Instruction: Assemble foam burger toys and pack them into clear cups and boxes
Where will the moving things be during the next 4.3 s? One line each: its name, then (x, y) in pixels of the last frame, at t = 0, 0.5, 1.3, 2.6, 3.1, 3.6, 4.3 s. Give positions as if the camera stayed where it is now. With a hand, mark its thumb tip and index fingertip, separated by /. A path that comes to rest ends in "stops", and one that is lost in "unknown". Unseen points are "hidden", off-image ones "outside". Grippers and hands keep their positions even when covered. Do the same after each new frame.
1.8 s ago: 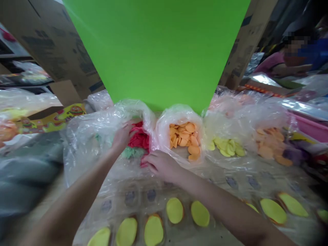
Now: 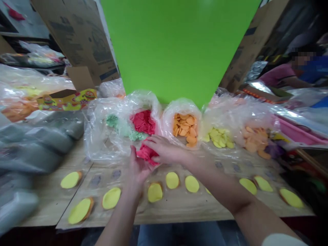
bunch of red foam slices: (147, 154) (214, 176) (262, 188) (301, 207) (287, 201) (276, 206) (280, 198)
red foam slice: hidden hidden outside (303, 196) (308, 195) stops
left hand: (136, 146)/(150, 143) (203, 169)/(212, 169) (265, 187)/(266, 184) (313, 210)/(305, 209) (299, 198)/(286, 189) (287, 200)/(274, 185) (289, 195)/(281, 187)
right hand: (154, 157)/(144, 142) (228, 189)/(223, 185) outside (309, 199)/(306, 193) (295, 190)/(284, 190) (271, 178)/(267, 172) (278, 193)/(271, 182)

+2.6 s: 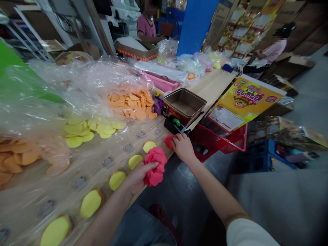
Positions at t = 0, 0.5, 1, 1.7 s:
bunch of red foam slices: (155, 166) (142, 173) (143, 180) (142, 171)
left hand: (160, 163)/(159, 163) (147, 164)/(147, 156) (147, 168)/(144, 155) (146, 163)/(145, 155)
right hand: (171, 142)/(171, 137) (150, 153)/(149, 155) (149, 145)/(147, 140) (154, 155)/(150, 148)

